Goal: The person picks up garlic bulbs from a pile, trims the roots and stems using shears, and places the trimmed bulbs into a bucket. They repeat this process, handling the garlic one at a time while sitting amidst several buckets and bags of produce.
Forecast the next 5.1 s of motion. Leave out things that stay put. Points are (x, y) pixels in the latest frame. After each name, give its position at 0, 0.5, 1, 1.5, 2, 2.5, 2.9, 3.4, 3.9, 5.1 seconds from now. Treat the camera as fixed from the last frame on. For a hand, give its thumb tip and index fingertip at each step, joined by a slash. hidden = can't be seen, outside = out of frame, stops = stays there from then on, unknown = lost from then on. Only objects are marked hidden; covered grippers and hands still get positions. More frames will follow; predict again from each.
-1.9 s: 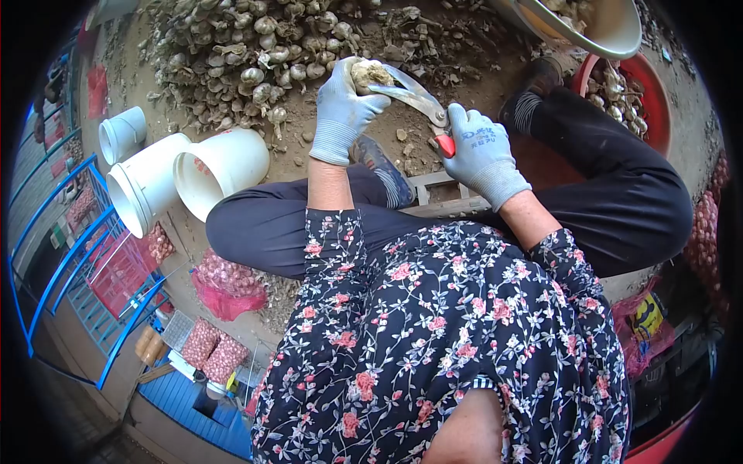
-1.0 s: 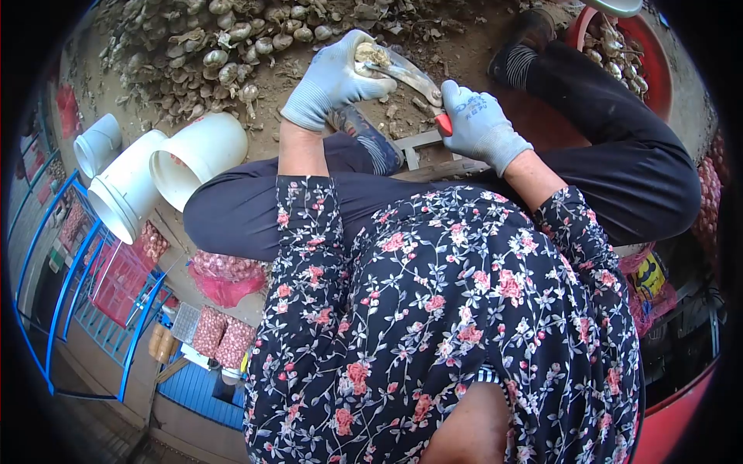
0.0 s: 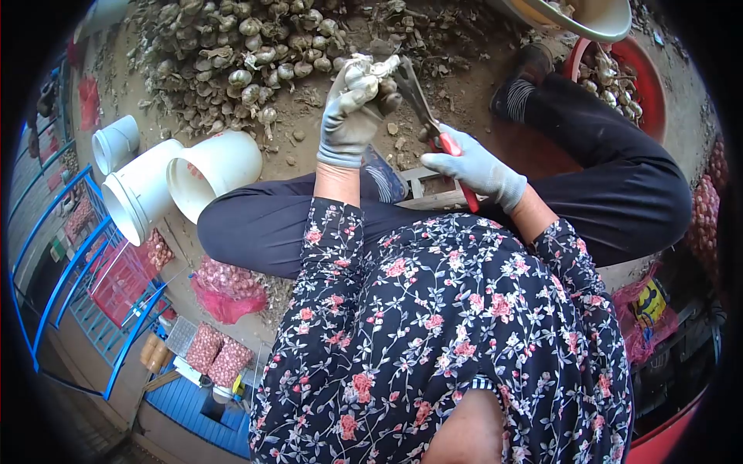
red-handled shears: (432, 125) (459, 101) (457, 118) (407, 114) (423, 106) (417, 105) (420, 119) (443, 112) (446, 122) (434, 106)
garlic bulb: (363, 75) (450, 5) hidden hidden hidden hidden hidden hidden hidden hidden
garlic bulb: hidden (296, 70) (296, 70) (316, 81) (333, 85) (350, 83) (360, 96) outside hidden hidden
garlic bulb: hidden hidden hidden hidden hidden hidden hidden (301, 65) (320, 67) (100, 213)
left hand: (357, 87)/(367, 56) (456, 5)/(463, 9) (308, 89)/(290, 84) (333, 85)/(314, 77) (356, 88)/(340, 74) (370, 101)/(357, 66) (384, 115)/(380, 87) (500, 23)/outside (342, 68)/(317, 64) (86, 233)/(89, 224)
right hand: (421, 158)/(427, 146) (439, 125)/(446, 134) (441, 147)/(451, 150) (408, 142)/(423, 131) (415, 131)/(429, 130) (426, 131)/(436, 106) (433, 145)/(438, 119) (431, 126)/(446, 121) (433, 144)/(452, 139) (423, 131)/(432, 128)

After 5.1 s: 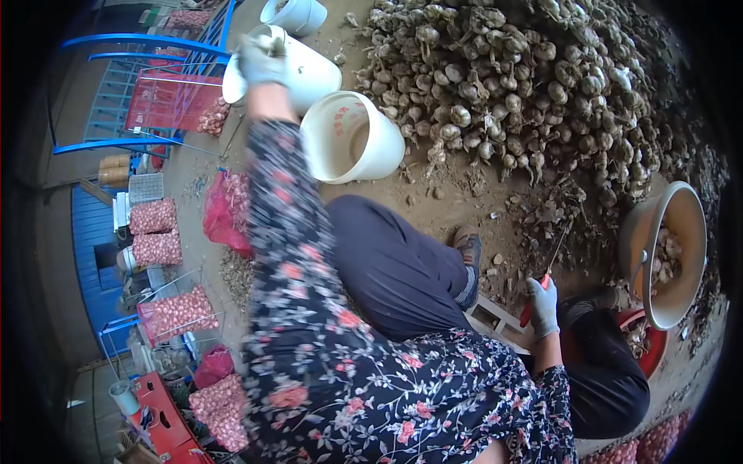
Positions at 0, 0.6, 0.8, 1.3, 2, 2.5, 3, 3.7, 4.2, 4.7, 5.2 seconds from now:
red-handled shears: (548, 271) (552, 292) (552, 291) (537, 274) (534, 256) (549, 278) (533, 262) (540, 276) (549, 270) (543, 264) (537, 253)
white bucket with red lettering: (352, 138) (355, 139) (354, 146) (363, 192) stops
stack of large white buckets with wire handle: (293, 73) (293, 73) (293, 73) (293, 73) (283, 68) (293, 71) (295, 67) (314, 90) (322, 100) stops
left hand: (245, 37)/(255, 36) (383, 146)/(353, 121) (378, 165)/(365, 154) (332, 138)/(314, 124) (273, 90)/(266, 86) (288, 74)/(275, 79) (285, 74)/(272, 54) (319, 107)/(307, 89) (363, 115)/(370, 114) (412, 132)/(401, 129) (397, 126)/(387, 129)
right hand: (529, 278)/(534, 281) (537, 306)/(540, 305) (534, 298)/(539, 301) (523, 278)/(530, 284) (516, 267)/(529, 273) (530, 285)/(538, 293) (515, 270)/(525, 278) (524, 288)/(533, 290) (534, 278)/(538, 283) (527, 273)/(534, 280) (522, 265)/(526, 268)

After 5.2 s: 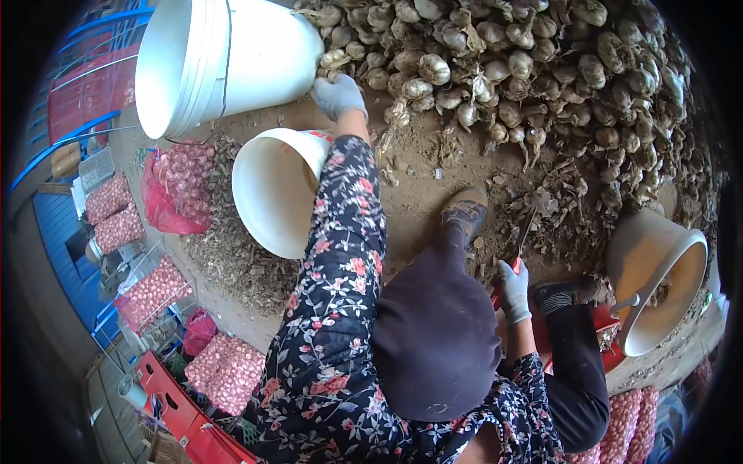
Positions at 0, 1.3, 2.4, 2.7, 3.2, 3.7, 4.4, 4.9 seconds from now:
red-handled shears: (518, 252) (516, 247) (483, 210) (492, 206) (518, 221) (495, 219) (491, 202) (504, 216)
garlic bulb: (332, 77) (232, 81) hidden hidden hidden hidden hidden hidden
garlic bulb: hidden (371, 118) (421, 139) (430, 138) (157, 69) hidden hidden hidden
large garlic bulb: (416, 88) (416, 88) (416, 88) (416, 88) (416, 88) (399, 110) (466, 155) (482, 173)
left hand: (340, 77)/(328, 79) (250, 54)/(237, 49) (423, 145)/(421, 125) (411, 136)/(424, 124) (182, 46)/(151, 55) (403, 121)/(397, 103) (464, 182)/(452, 124) (472, 198)/(480, 150)
right hand: (499, 263)/(503, 267) (497, 260)/(500, 263) (479, 230)/(493, 213) (488, 223)/(499, 214) (508, 234)/(518, 223) (489, 234)/(500, 228) (485, 230)/(505, 208) (495, 235)/(509, 228)

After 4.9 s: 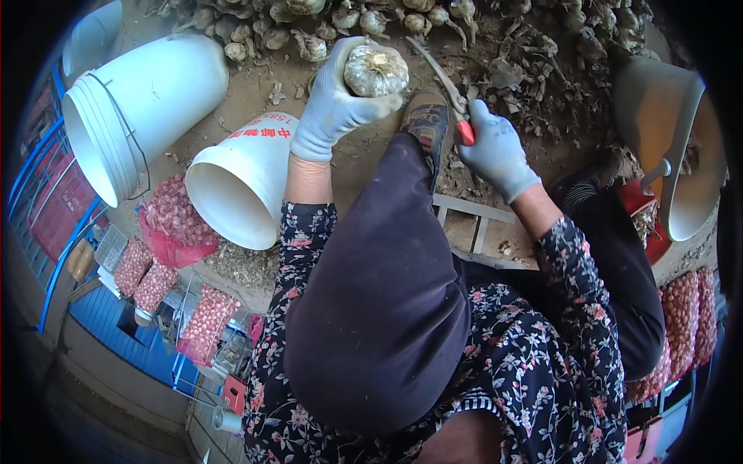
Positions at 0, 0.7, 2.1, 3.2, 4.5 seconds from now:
red-handled shears: (460, 107) (463, 134) (478, 127) (451, 111) (441, 132)
white bucket with red lettering: (241, 181) (241, 181) (239, 132) (235, 123) (235, 123)
large garlic bulb: (375, 71) (355, 70) hidden hidden hidden
garlic bulb: (311, 76) (311, 76) (311, 76) (379, 75) (397, 78)
left hand: (395, 102)/(376, 48) (357, 95)/(350, 47) (282, 116)/(268, 104) (391, 88)/(365, 57) (418, 98)/(383, 58)
right hand: (458, 133)/(472, 118) (442, 160)/(454, 135) (463, 151)/(478, 156) (434, 134)/(447, 136) (437, 161)/(453, 142)

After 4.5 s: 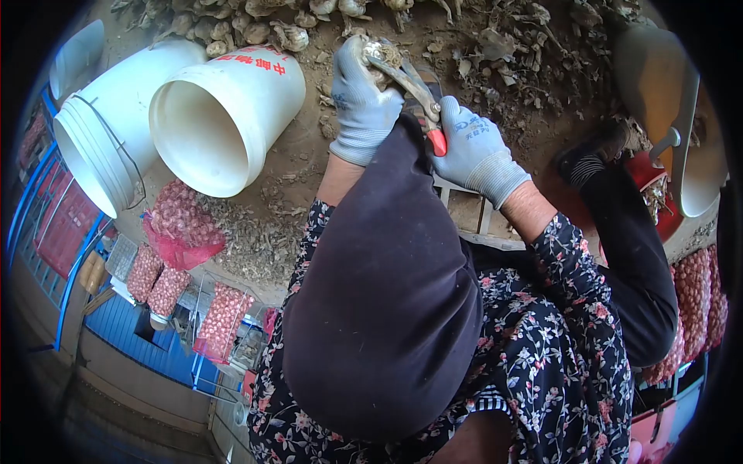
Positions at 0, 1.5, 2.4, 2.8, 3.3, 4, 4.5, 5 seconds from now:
red-handled shears: (432, 109) (411, 84) (446, 106) (437, 98) (473, 103) (455, 107) (440, 94) (473, 99)
garlic bulb: (294, 37) (349, 64) (370, 58) (378, 56) (339, 77) hidden hidden hidden
small garlic bulb: hidden hidden hidden hidden hidden (318, 29) (308, 50) (183, 88)
left hand: (404, 75)/(361, 39) (360, 77)/(333, 42) (384, 83)/(370, 42) (402, 93)/(370, 39) (368, 94)/(336, 60) (331, 34)/(306, 23) (313, 67)/(294, 35) (188, 76)/(187, 65)
right hand: (430, 140)/(446, 119) (418, 110)/(430, 91) (445, 136)/(458, 110) (438, 128)/(456, 96) (467, 128)/(482, 118) (454, 132)/(469, 120) (440, 117)/(455, 107) (470, 124)/(483, 113)

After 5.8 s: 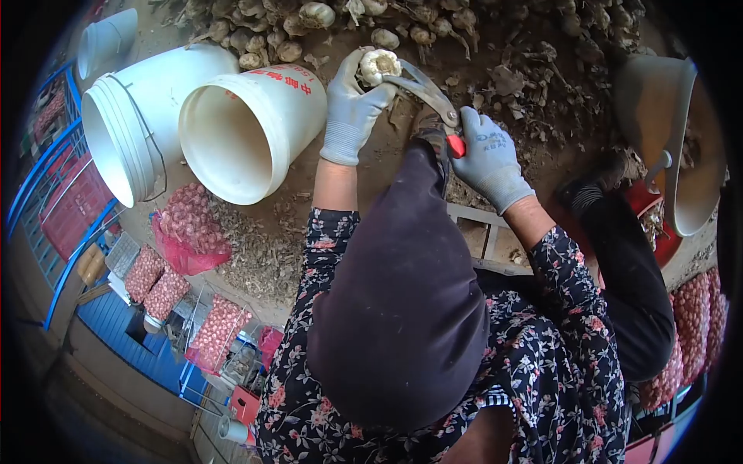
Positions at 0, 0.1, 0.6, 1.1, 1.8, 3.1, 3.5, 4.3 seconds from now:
red-handled shears: (449, 116) (451, 112) (458, 118) (474, 114) (471, 131) (427, 104) (465, 131) (468, 124)
garlic bulb with long stem: (378, 67) (384, 68) (401, 79) (404, 88) (374, 88) (353, 76) hidden hidden
garlic bulb: hidden hidden hidden hidden hidden hidden (364, 82) (391, 80)
left hand: (391, 83)/(370, 52) (399, 90)/(379, 53) (417, 100)/(400, 67) (413, 110)/(407, 72) (391, 90)/(375, 75) (359, 87)/(345, 56) (383, 82)/(345, 79) (410, 101)/(386, 60)
right hand: (450, 144)/(467, 122) (453, 146)/(470, 119) (462, 148)/(476, 122) (488, 137)/(496, 111) (449, 154)/(472, 135) (427, 133)/(432, 112) (461, 156)/(472, 156) (469, 150)/(485, 127)

